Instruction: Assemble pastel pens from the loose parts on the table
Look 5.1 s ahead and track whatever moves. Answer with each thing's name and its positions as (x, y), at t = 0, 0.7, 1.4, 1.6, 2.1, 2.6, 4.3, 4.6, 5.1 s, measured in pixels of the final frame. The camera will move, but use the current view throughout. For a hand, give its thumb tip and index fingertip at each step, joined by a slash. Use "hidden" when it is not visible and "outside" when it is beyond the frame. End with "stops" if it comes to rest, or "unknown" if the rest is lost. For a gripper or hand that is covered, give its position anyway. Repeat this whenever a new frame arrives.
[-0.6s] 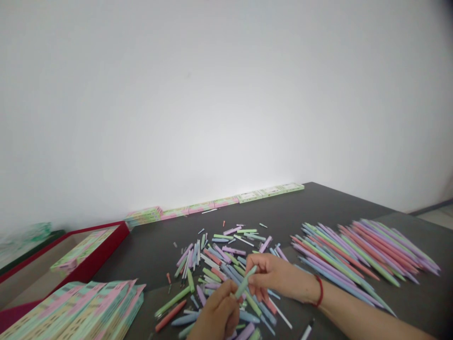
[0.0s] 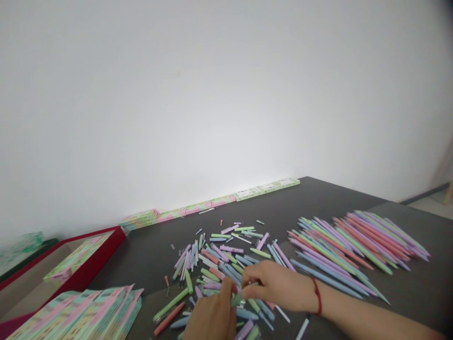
mint green pen with white refill: (236, 299) (236, 297) (237, 299) (238, 301) (230, 289) (212, 298) (208, 312) (233, 298) hidden
mint green pen barrel: (245, 291) (244, 290) (244, 295) (247, 299) (238, 287) (225, 311) (222, 331) (251, 320) hidden
left hand: (229, 310)/(236, 300) (225, 311)/(234, 290) (224, 315)/(233, 290) (227, 317)/(234, 290) (222, 295)/(226, 271) (185, 264)/(191, 269) (192, 274)/(184, 299) (185, 265)/(192, 262) (203, 269)/(204, 272)
right hand: (244, 296)/(250, 298) (246, 298)/(247, 297) (246, 307)/(246, 298) (243, 292)/(251, 306) (244, 287)/(249, 302) (233, 323)/(236, 333) outside outside (346, 291)/(359, 300)

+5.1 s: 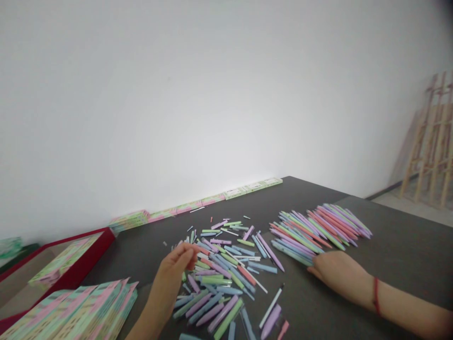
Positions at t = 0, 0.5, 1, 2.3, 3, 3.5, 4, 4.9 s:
left hand: (196, 256)/(197, 258) (215, 285)/(218, 285) (210, 279)/(215, 279) unknown
right hand: (313, 267)/(323, 274) (293, 251)/(298, 245) (296, 248)/(279, 239) (231, 239)/(231, 235) (248, 244)/(246, 245) (248, 258)/(245, 261) outside/(256, 324) (226, 286)/(226, 289)

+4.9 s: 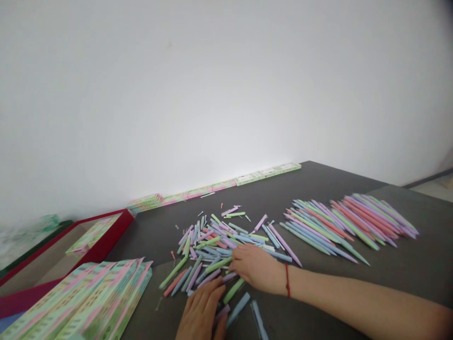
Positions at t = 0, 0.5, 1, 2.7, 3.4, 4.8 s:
right hand: (235, 273)/(235, 276) (235, 282)/(235, 279) (252, 262)/(252, 265) (259, 224)/(255, 227) (260, 223)/(255, 228) (247, 276)/(243, 280)

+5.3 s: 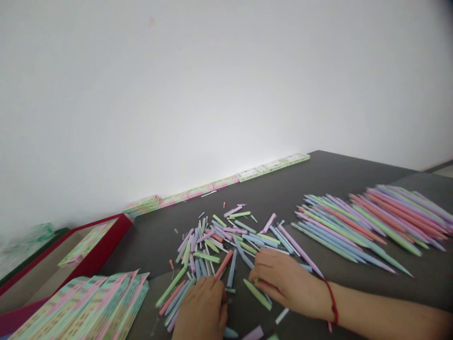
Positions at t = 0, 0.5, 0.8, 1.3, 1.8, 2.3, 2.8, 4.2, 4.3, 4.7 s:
small light green pen plunger: hidden (255, 273) (256, 271) (253, 284) hidden hidden hidden hidden hidden hidden
small mint green pen plunger: hidden hidden hidden (239, 307) (245, 294) (251, 274) (247, 285) (245, 289) (245, 289) (247, 294)
left hand: (218, 310)/(225, 306) (220, 293)/(228, 294) (219, 294)/(227, 296) (229, 306)/(232, 308) (218, 320)/(228, 313) (210, 312)/(218, 317) (226, 316)/(235, 320) unknown
right hand: (255, 285)/(253, 287) (258, 270)/(248, 273) (258, 270)/(252, 274) (258, 297)/(247, 288) (256, 301)/(252, 297) (253, 274)/(255, 276) (253, 288)/(250, 287) (259, 293)/(254, 294) (258, 294)/(253, 295) (254, 295)/(251, 297)

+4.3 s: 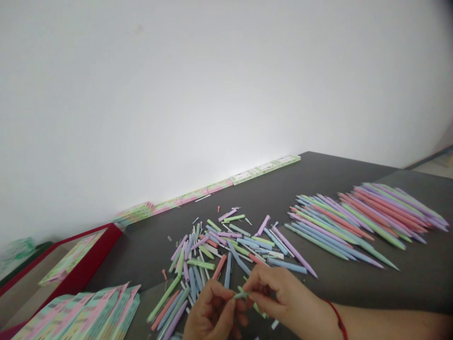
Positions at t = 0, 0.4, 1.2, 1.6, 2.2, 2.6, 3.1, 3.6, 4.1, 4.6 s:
small mint green pen plunger: (240, 296) (243, 300) (244, 278) (250, 255) (248, 263) (249, 263) (257, 234) (257, 238) (256, 242) (258, 235)
mint green pen barrel: hidden hidden hidden hidden hidden hidden hidden hidden (181, 318) (205, 296)
light green pen barrel: outside outside outside outside outside (269, 337) hidden hidden hidden hidden
right hand: (254, 300)/(249, 301) (250, 301)/(247, 303) (247, 279)/(251, 283) (253, 254)/(255, 259) (253, 266)/(252, 266) (252, 268)/(249, 268) (260, 239)/(258, 245) (260, 240)/(260, 248) (258, 242)/(258, 250) (262, 237)/(261, 245)

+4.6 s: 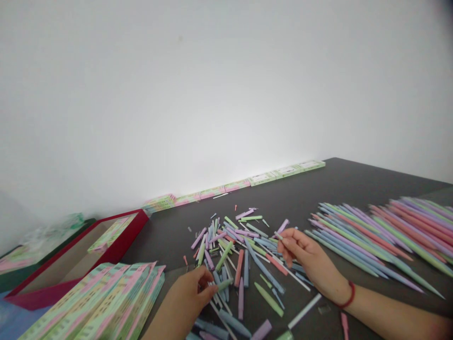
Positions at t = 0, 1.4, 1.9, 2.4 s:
small mint green pen plunger: (278, 236) (267, 288) hidden hidden
mint green pen barrel: (220, 286) (249, 305) (251, 300) (228, 286)
left hand: (210, 284)/(209, 288) (256, 311)/(257, 320) (258, 317)/(260, 312) (234, 270)/(233, 303)
right hand: (282, 238)/(281, 246) (272, 285)/(265, 290) (273, 296)/(259, 298) (280, 233)/(277, 237)

